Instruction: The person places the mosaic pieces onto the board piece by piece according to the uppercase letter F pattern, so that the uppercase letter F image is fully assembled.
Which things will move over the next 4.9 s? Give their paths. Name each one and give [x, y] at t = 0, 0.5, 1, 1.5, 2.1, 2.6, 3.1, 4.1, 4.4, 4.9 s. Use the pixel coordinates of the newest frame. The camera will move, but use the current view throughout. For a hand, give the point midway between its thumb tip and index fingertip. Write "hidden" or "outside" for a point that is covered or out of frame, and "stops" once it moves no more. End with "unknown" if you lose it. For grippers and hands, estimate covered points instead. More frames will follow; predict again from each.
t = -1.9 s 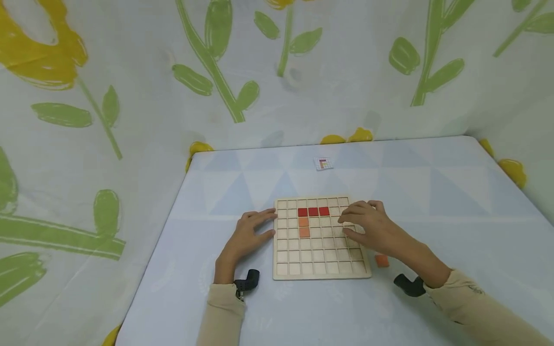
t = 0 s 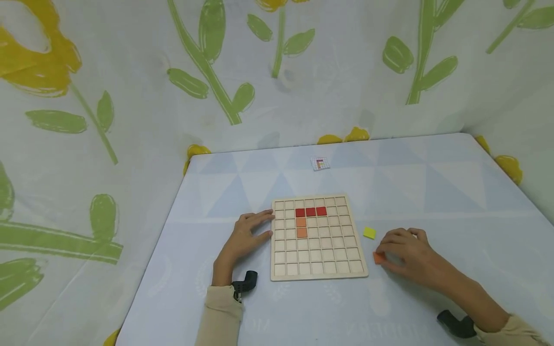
orange square tile: [379, 258] [370, 245] [354, 237] [341, 234] [324, 235] [308, 238] [306, 240] [303, 244] stops
right hand: [379, 263] [370, 249] [354, 242] [341, 239] [323, 242] [308, 242] [302, 245] [310, 244] [319, 242] [337, 241]

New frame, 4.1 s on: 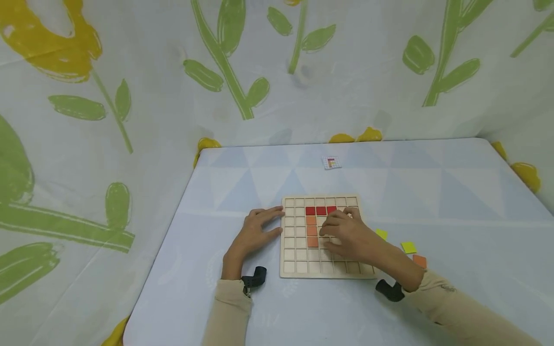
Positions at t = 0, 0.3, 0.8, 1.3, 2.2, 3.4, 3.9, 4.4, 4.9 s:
orange square tile: [420, 261] [420, 261] hidden hidden hidden [422, 263] [417, 259] [400, 251] [380, 247]
right hand: [321, 243] [330, 242] [349, 242] [362, 244] [393, 253] [418, 266] [414, 263] [398, 256] [377, 251]

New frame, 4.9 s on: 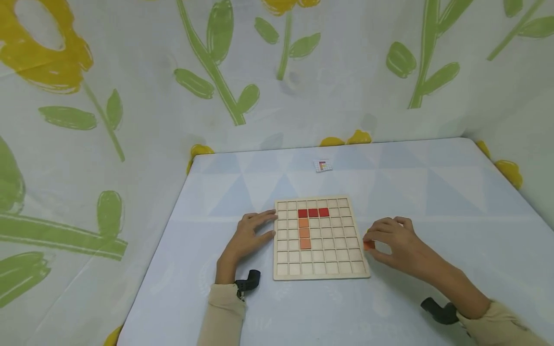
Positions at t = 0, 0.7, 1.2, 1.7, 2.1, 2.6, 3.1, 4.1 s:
orange square tile: [369, 245] [340, 242] [319, 245] [308, 249] [305, 253] stops
right hand: [367, 249] [338, 246] [316, 250] [304, 255] [301, 258] [308, 255] [342, 238] [372, 238]

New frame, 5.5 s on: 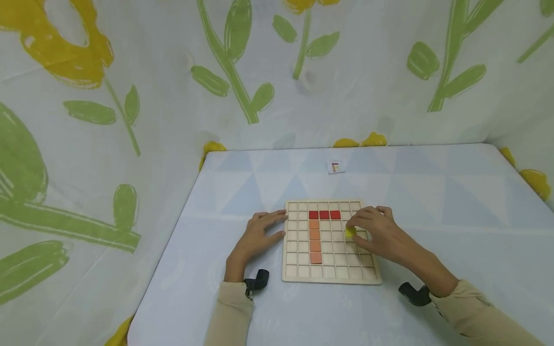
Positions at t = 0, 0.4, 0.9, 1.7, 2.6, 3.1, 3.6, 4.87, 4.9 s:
yellow square tile: [351, 233] [339, 231] [329, 231] stops
yellow square tile: [413, 253] [413, 253] [413, 253] [413, 253] [413, 253] [413, 253] [413, 253] [401, 246] [400, 245]
right hand: [350, 236] [338, 234] [328, 234] [326, 237] [349, 235] [380, 239] [402, 248] stops

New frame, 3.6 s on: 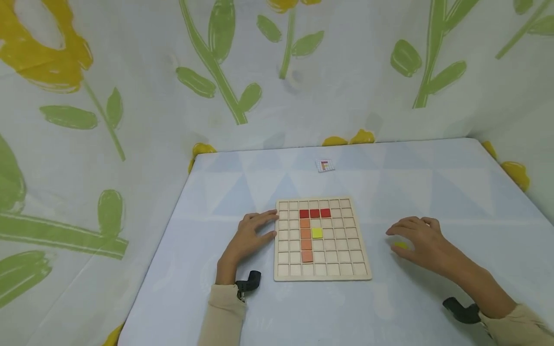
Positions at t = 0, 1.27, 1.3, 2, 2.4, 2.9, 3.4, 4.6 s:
yellow square tile: [401, 246] [389, 241] [388, 241] [371, 233] [360, 230] [349, 228] [340, 228] [327, 232]
right hand: [390, 244] [390, 244] [390, 243] [371, 236] [361, 233] [349, 231] [339, 232] [327, 234]

